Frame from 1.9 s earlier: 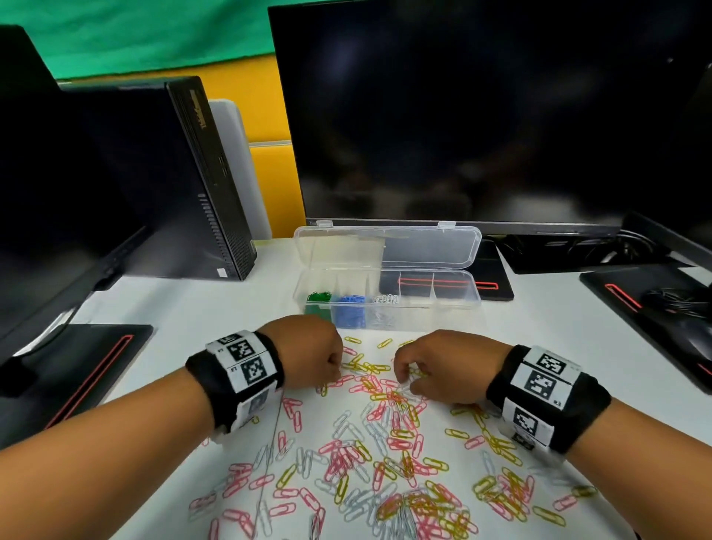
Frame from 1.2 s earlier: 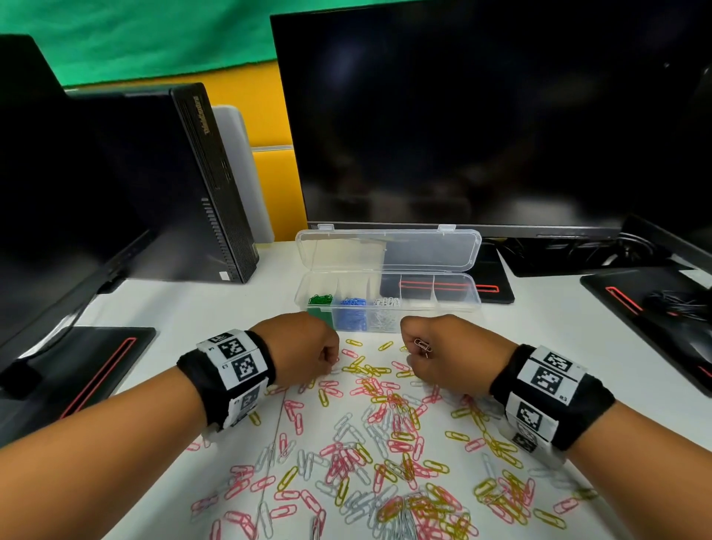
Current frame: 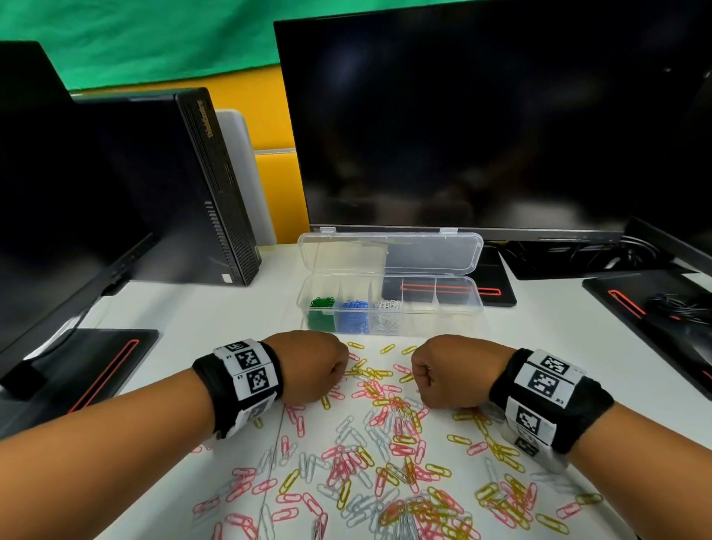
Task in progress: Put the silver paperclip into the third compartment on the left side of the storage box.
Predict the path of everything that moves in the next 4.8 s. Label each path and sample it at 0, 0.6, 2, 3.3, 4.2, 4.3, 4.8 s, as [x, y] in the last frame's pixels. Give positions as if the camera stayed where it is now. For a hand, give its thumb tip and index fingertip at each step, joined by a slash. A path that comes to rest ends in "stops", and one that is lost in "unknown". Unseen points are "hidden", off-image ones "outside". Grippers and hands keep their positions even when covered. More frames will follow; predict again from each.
bunch of silver paperclips: [428, 353] [431, 361] [415, 300] hidden hidden hidden hidden
left hand: [340, 373]/[336, 377] [335, 386]/[331, 377] [368, 289]/[370, 299] [301, 378]/[296, 381] [268, 453]/[260, 455] [263, 442]/[251, 450] [282, 456]/[268, 446]
right hand: [421, 392]/[428, 390] [417, 371]/[424, 366] [401, 310]/[404, 311] [342, 368]/[320, 371] [284, 455]/[281, 456] [291, 443]/[294, 449] [308, 466]/[290, 469]

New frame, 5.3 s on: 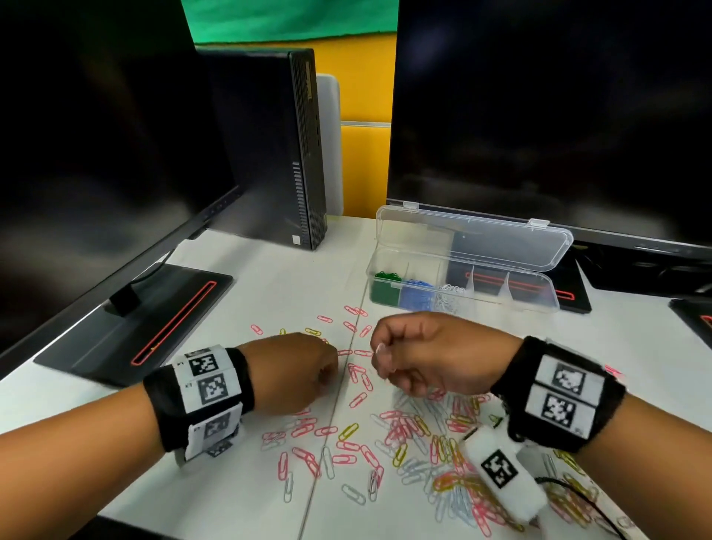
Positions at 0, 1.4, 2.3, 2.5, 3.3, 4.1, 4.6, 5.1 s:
bunch of silver paperclips: [380, 349] hidden hidden [378, 358] hidden [455, 267] hidden hidden
bunch of silver paperclips: hidden hidden hidden [271, 387] hidden [381, 286] [469, 274] hidden
left hand: [323, 379]/[327, 386] [307, 396]/[300, 402] [294, 348]/[265, 365] [291, 380]/[298, 394] [296, 415]/[275, 420] [385, 281]/[384, 290] [458, 265]/[468, 255] [454, 275]/[482, 269]
right hand: [375, 362]/[380, 361] [301, 410]/[332, 429] [304, 401]/[310, 406] [363, 355]/[361, 347] [350, 484]/[351, 475] [449, 250]/[445, 256] [498, 276]/[492, 278] [588, 361]/[563, 359]

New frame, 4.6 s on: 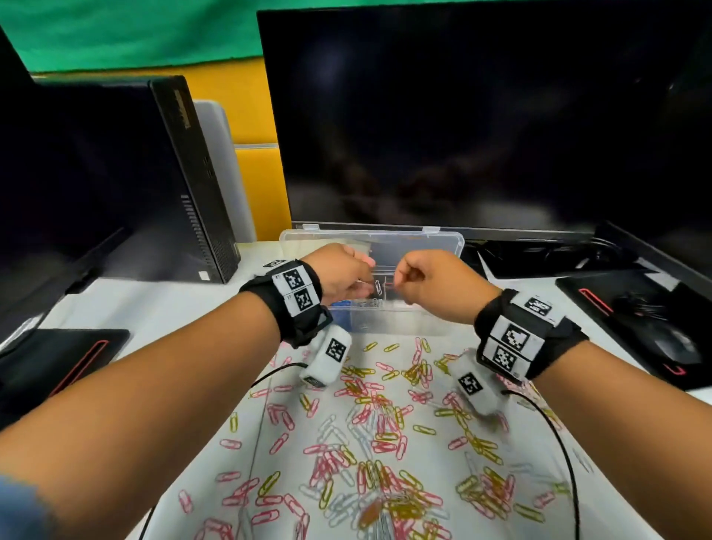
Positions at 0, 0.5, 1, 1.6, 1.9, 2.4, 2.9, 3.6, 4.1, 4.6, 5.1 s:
bunch of silver paperclips: hidden hidden hidden [416, 387] [410, 392] [401, 399] [391, 406] hidden hidden [395, 402] [399, 391]
left hand: [367, 279]/[375, 268] [364, 291]/[390, 280] [378, 297]/[399, 295] [335, 394]/[346, 401] [342, 405]/[341, 405] [333, 375]/[346, 365] [332, 425]/[338, 412] [329, 402]/[329, 408] [312, 369]/[329, 376] [343, 424]/[348, 418] [337, 370]/[312, 380]
right hand: [403, 285]/[397, 288] [494, 351]/[472, 353] [475, 361]/[480, 368] [404, 390]/[409, 401] [389, 403]/[384, 406] [388, 412]/[384, 417] [386, 413]/[381, 414] [384, 395]/[392, 408] [387, 400]/[398, 400] [379, 411]/[379, 419] [388, 396]/[397, 401]

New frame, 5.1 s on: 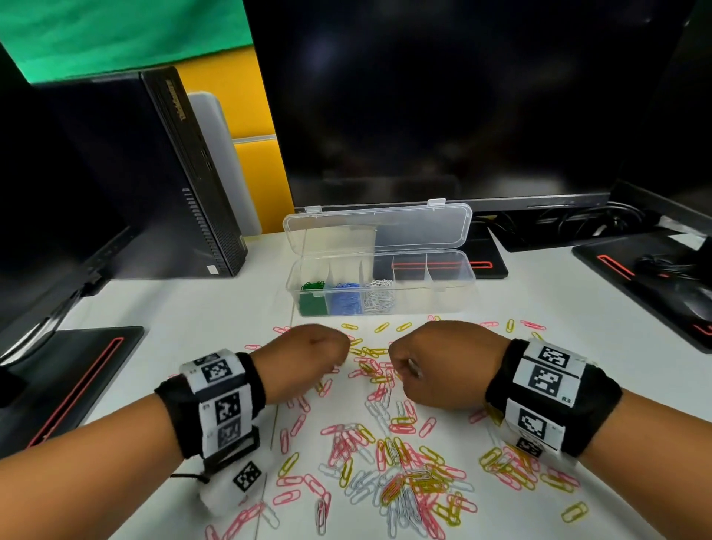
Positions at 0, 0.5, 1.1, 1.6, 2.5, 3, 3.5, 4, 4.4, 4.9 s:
bunch of silver paperclips: [414, 367] [410, 382] [409, 381] [408, 380] hidden hidden hidden hidden hidden hidden
left hand: [348, 348]/[324, 361] [365, 399]/[375, 396] [370, 390]/[367, 394] [366, 261]/[373, 268] [370, 377]/[362, 377] [351, 378]/[357, 381] [327, 379]/[343, 377] [327, 403]/[312, 399] [337, 439]/[352, 427] [344, 439]/[353, 427]
right hand: [403, 373]/[413, 377] [394, 398]/[389, 397] [405, 400]/[400, 402] [405, 390]/[412, 382] [388, 299]/[368, 299] [381, 416]/[374, 425] [408, 381]/[385, 384] [340, 423]/[352, 413] [362, 388]/[369, 388] [364, 419]/[381, 412]

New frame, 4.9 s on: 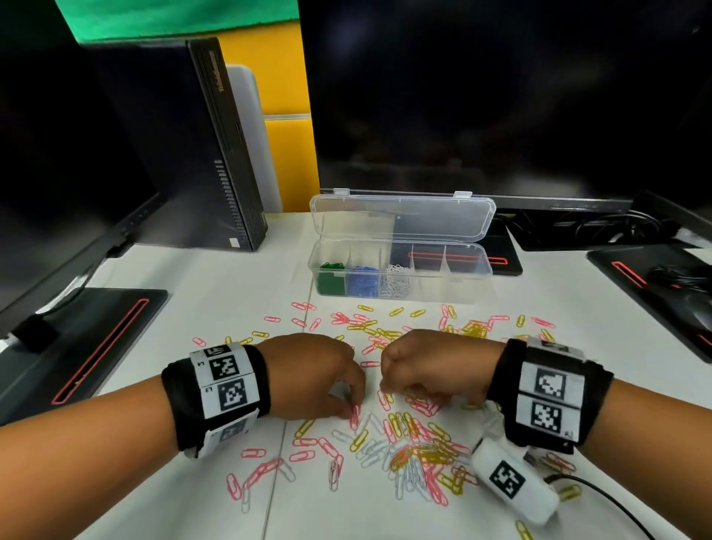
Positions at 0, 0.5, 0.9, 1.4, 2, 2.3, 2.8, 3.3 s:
bunch of silver paperclips: hidden hidden hidden [414, 350] [405, 362] [400, 367] [401, 382] [388, 408]
left hand: [359, 409]/[367, 400] [346, 386]/[334, 380] [339, 402]/[334, 406] [354, 373]/[331, 387] [340, 406]/[339, 418] [308, 379]/[284, 395] [295, 465]/[297, 460] [279, 379]/[254, 388]
right hand: [380, 393]/[398, 387] [369, 404]/[375, 398] [368, 394]/[384, 400] [401, 343]/[399, 341] [358, 423]/[352, 412] [388, 381]/[402, 360] [400, 382]/[403, 369] [398, 411]/[385, 413]

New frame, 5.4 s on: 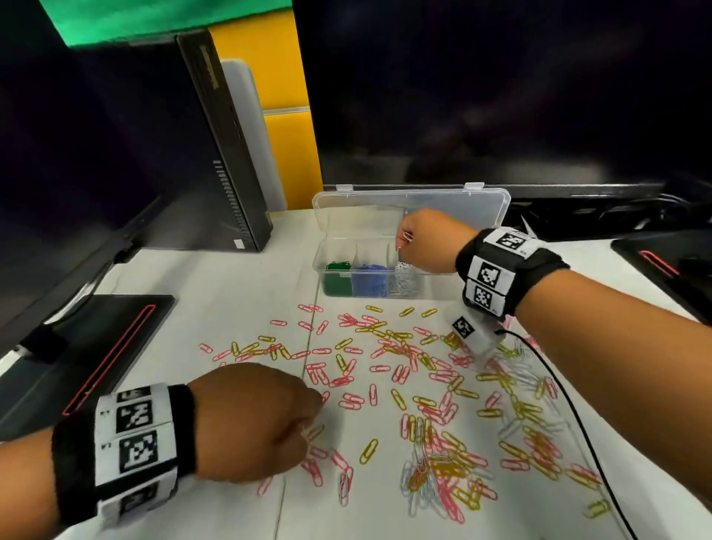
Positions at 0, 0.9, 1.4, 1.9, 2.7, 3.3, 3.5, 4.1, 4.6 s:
silver paperclip: hidden hidden hidden hidden hidden hidden [443, 371] [468, 363] [491, 355]
left hand: [305, 429]/[290, 429] [422, 238]/[415, 237] [418, 348]/[430, 336] [317, 469]/[319, 454] [363, 431]/[386, 427] [387, 420]/[406, 414] [408, 459]/[434, 444] [404, 428]/[370, 440] [407, 436]/[412, 437]
right hand: [403, 247]/[405, 255] [563, 332]/[555, 332] [548, 347]/[521, 344] [526, 363]/[540, 370] [427, 419]/[404, 414] [436, 371]/[441, 375] [446, 382]/[426, 382] [447, 400]/[458, 408] [461, 378]/[462, 379]

